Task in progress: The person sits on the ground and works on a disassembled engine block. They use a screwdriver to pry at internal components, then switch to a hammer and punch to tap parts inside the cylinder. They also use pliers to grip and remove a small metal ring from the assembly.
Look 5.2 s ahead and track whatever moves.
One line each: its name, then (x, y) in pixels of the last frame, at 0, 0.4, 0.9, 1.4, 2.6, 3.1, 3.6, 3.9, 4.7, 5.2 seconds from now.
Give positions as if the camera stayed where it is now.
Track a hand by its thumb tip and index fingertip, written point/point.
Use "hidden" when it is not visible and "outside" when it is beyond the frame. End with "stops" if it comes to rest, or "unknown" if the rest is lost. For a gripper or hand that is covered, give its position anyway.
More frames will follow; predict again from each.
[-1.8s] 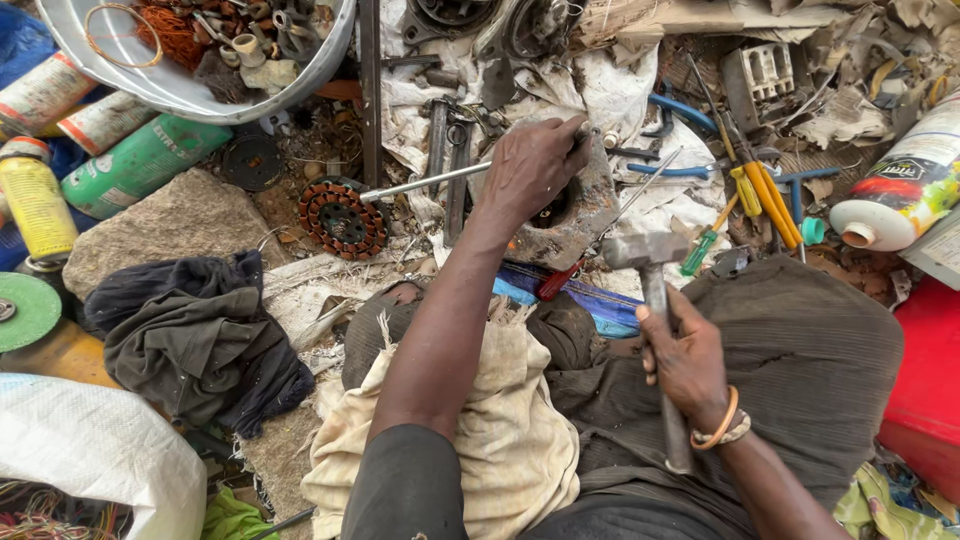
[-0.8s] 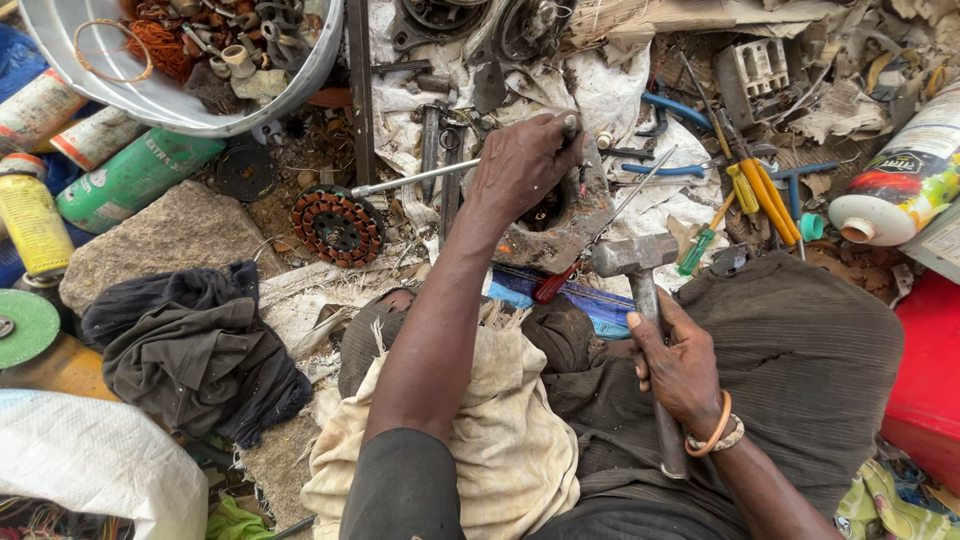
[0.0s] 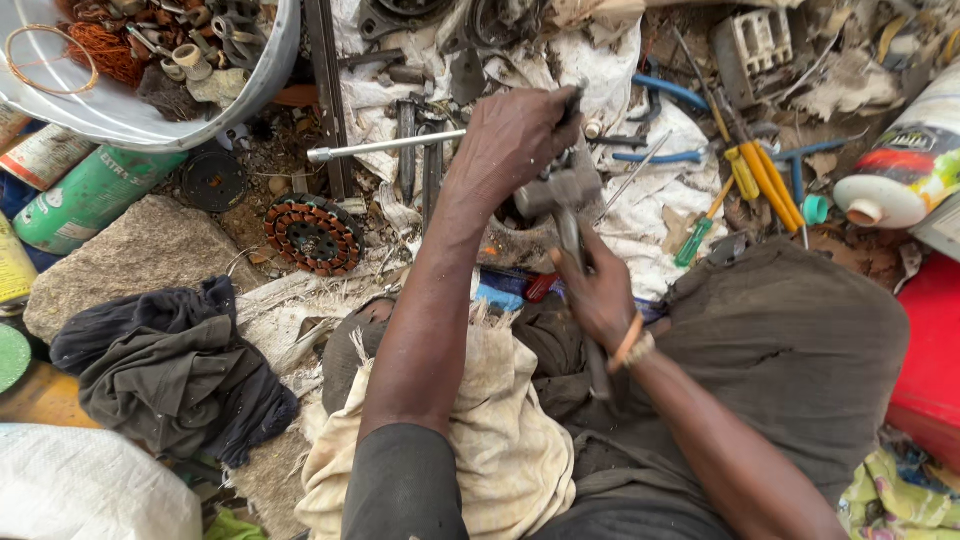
steel hammer: (571, 252) (583, 300) (584, 304) (584, 304) (756, 157) (795, 151) (779, 162) (675, 154) (664, 329) (618, 345)
T-handle socket wrench: (427, 139) (412, 145) (412, 148) (416, 138) (422, 131) (420, 131) (415, 137) (419, 131) (388, 222) (380, 168)
left hand: (579, 122)/(560, 116) (561, 121)/(543, 118) (555, 110)/(535, 112) (566, 108)/(546, 105) (580, 127)/(570, 118) (577, 119)/(566, 124) (572, 112)/(555, 118) (570, 110)/(551, 119) (496, 100)/(496, 136) (505, 154)/(485, 159)
right hand: (558, 262)/(581, 225) (574, 317)/(592, 278) (518, 184)/(542, 112) (566, 209)/(600, 159) (720, 178)/(709, 146) (769, 195)/(747, 161) (757, 204)/(739, 175) (634, 166)/(641, 181) (651, 308)/(646, 318) (613, 356)/(625, 321)

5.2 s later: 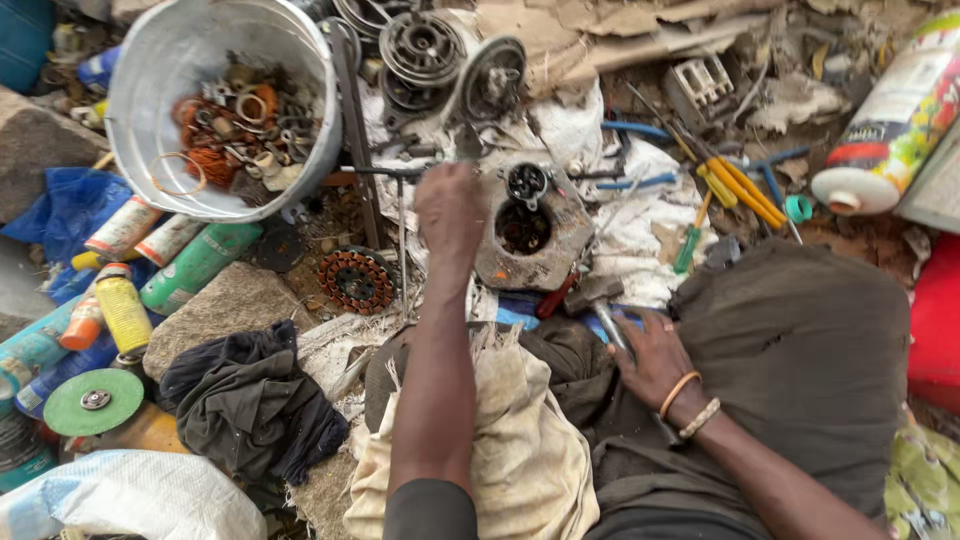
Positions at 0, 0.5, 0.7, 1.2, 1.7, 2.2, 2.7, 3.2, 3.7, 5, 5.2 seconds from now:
steel hammer: (614, 333) (603, 304) (612, 299) (616, 274) (617, 244) stops
small round metal motor housing: (526, 181) (521, 177) (520, 180) (521, 171) (519, 162) (518, 164) (527, 173) (530, 169) (531, 165) (523, 160) (523, 161)
blue-handled metal snips: (627, 181) (627, 181) (627, 181) (627, 181) (627, 181) (627, 181) (627, 181) (616, 172) (680, 146) (547, 238) (544, 240)
orange-yellow-handled pliers: (738, 183) (738, 183) (738, 183) (738, 183) (729, 159) (774, 167) stops
yellow-handled screwdriver: (706, 175) (706, 175) (706, 175) (706, 175) (706, 175) (697, 160) (700, 161) (700, 161) (743, 128) (763, 62) (763, 62)
left hand: (486, 183)/(470, 190) (530, 183)/(513, 172) (529, 175)/(512, 170) (522, 164)/(510, 167) (510, 138)/(504, 129) (509, 146)/(501, 148) (517, 156)/(516, 149) stops
right hand: (615, 347)/(621, 313) (597, 322)/(598, 312) (591, 322)/(593, 311) (583, 316)/(584, 307) (719, 178)/(752, 142) (707, 180)/(703, 164) (672, 170)/(677, 175) (654, 157)/(649, 172) (710, 145)/(701, 148) (546, 239)/(521, 236) (543, 236)/(522, 240)

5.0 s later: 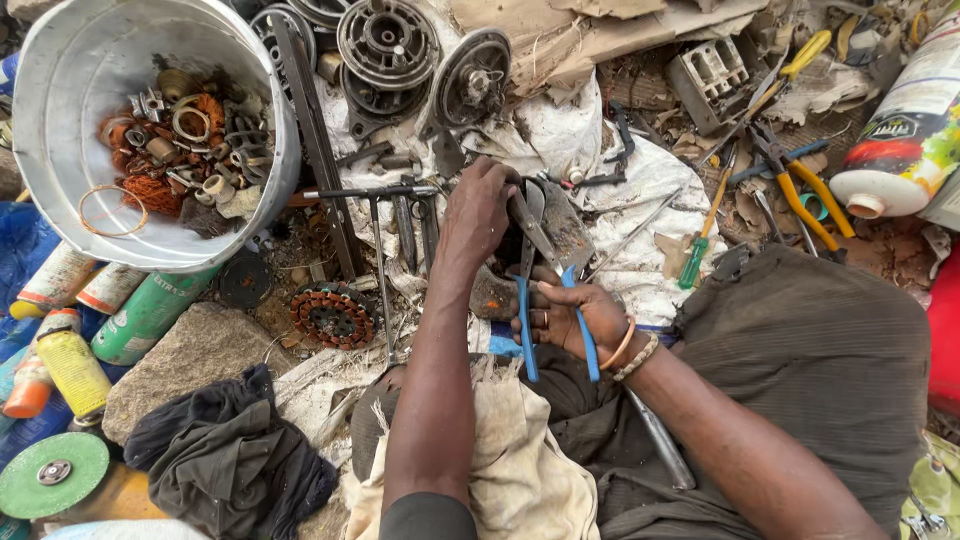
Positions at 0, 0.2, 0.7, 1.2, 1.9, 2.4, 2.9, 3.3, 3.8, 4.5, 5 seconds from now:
small round metal motor housing: (518, 195) (517, 195) (515, 197) (518, 197) (524, 196) (528, 199) (528, 199) (526, 206) (534, 211) (534, 206) (549, 204)
blue-handled metal snips: (546, 273) (543, 274) (539, 273) (540, 270) (536, 269) (552, 268) (644, 303) (655, 325) (661, 344) (640, 336) (645, 333)
left hand: (512, 188)/(512, 180) (512, 188)/(512, 181) (509, 185)/(510, 178) (509, 182)/(509, 175) (510, 182)/(512, 175) (488, 162)/(486, 147) (405, 160)/(403, 162) (526, 226)/(523, 197) (493, 213)/(513, 201) (509, 212)/(523, 197) (542, 196)/(536, 195)
right hand: (546, 284)/(518, 279) (543, 280)/(519, 282) (528, 281)/(527, 287) (533, 279)/(524, 284) (533, 273)/(511, 286) (547, 279)/(519, 288) (646, 314)/(609, 313) (656, 338)/(621, 337) (662, 362)/(633, 363) (642, 357)/(611, 346) (643, 357)/(618, 348)

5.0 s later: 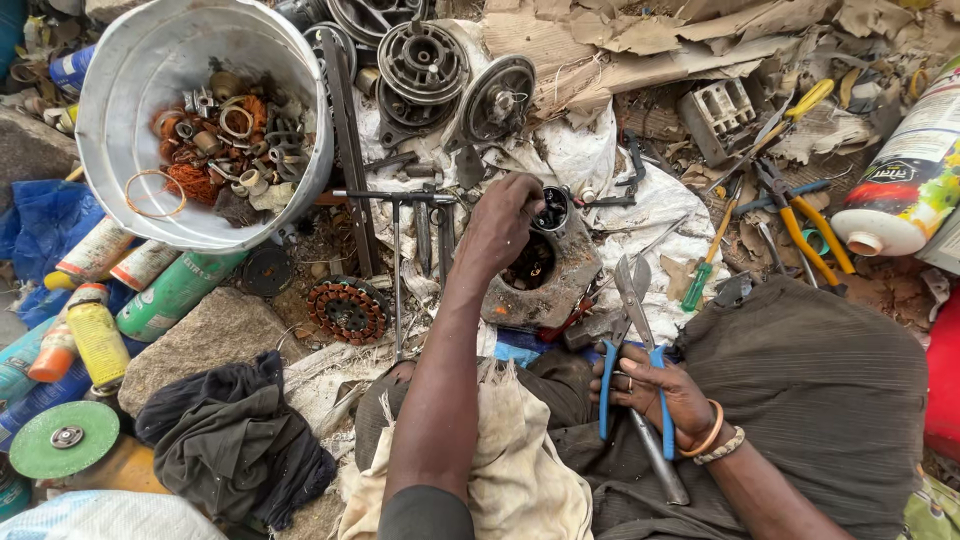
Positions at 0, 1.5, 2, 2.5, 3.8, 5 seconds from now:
blue-handled metal snips: (633, 341) (657, 282) (618, 235) (618, 230) (701, 257) (632, 223)
left hand: (543, 201)/(537, 201) (532, 215)/(525, 216) (536, 211)/(522, 207) (539, 210)/(522, 207) (475, 176)/(485, 169) (523, 195)/(513, 191)
right hand: (630, 363)/(607, 354) (641, 313)/(658, 296) (644, 272)/(649, 212) (648, 257)/(646, 211) (680, 290)/(713, 242) (651, 245)/(660, 200)

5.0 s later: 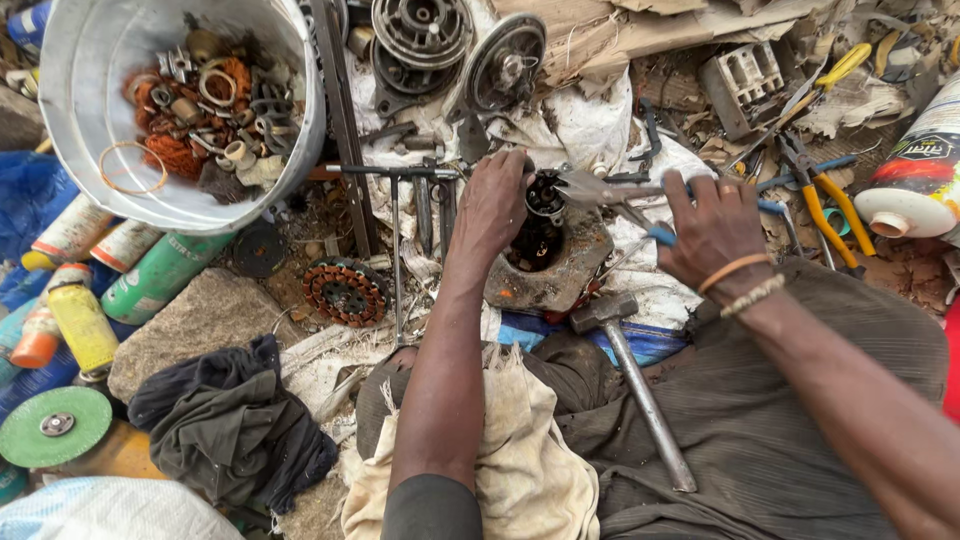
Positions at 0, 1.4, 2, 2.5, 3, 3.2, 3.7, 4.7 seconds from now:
small round metal motor housing: (545, 193) (554, 203) (554, 203) (554, 203) (548, 194) (547, 195) (534, 229) (567, 275)
blue-handled metal snips: (645, 207) (708, 255) (696, 252) (720, 243) stops
red-handled screwdriver: (582, 299) (582, 299) (582, 299) (582, 299) (585, 307) (595, 303) (667, 342) (693, 391)
left hand: (531, 177)/(520, 172) (214, 221)/(183, 206) (217, 406)/(195, 371) (424, 335)/(399, 294) (571, 212)/(511, 180) (570, 218)/(515, 173) (561, 263)/(506, 194) (578, 298)/(557, 246)
right hand: (664, 230)/(675, 183) (721, 288)/(719, 230) (701, 290)/(707, 226) (601, 299)/(608, 274) (581, 320)/(600, 287) (591, 322)/(610, 294) (674, 356)/(659, 323) (719, 432)/(716, 391)

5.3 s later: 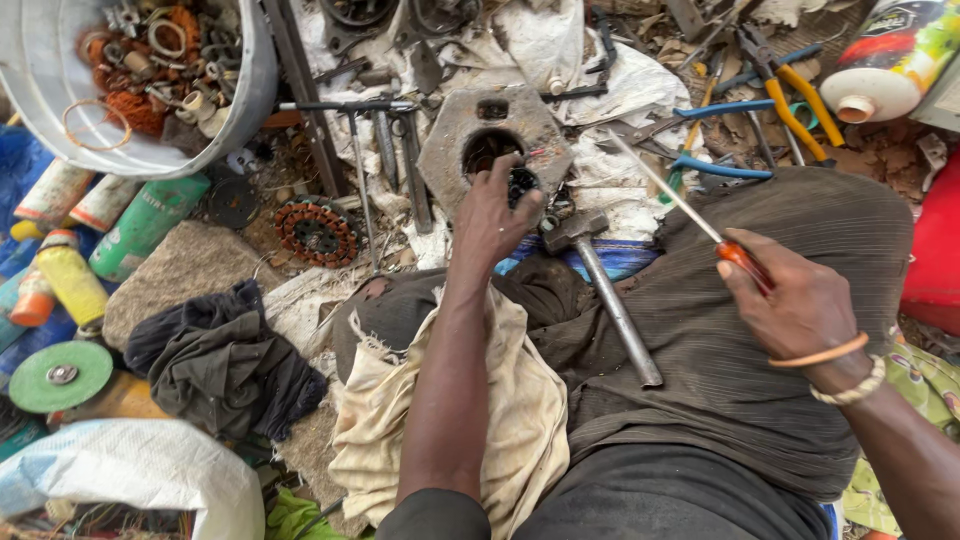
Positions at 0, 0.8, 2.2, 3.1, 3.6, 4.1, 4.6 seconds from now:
small round metal motor housing: (521, 187) (512, 187) (540, 198) (546, 211) (537, 218) (526, 206) (526, 206)
blue-handled metal snips: (678, 138) (667, 140) (758, 88) (646, 194) (645, 193) (682, 133) (697, 127)
red-handled screwdriver: (708, 233) (617, 293) stops
left hand: (532, 200)/(511, 162) (512, 198)/(506, 187) (529, 202)/(529, 196) (533, 203)/(536, 196) (534, 196)/(527, 187) (132, 60)/(16, 40) (514, 221)/(491, 155)
right hand: (722, 272)/(729, 237) (694, 185)/(675, 105) (761, 133)/(779, 75) (674, 220)/(649, 158) (684, 222)/(657, 159) (715, 175)/(715, 103) (704, 165)/(716, 94)

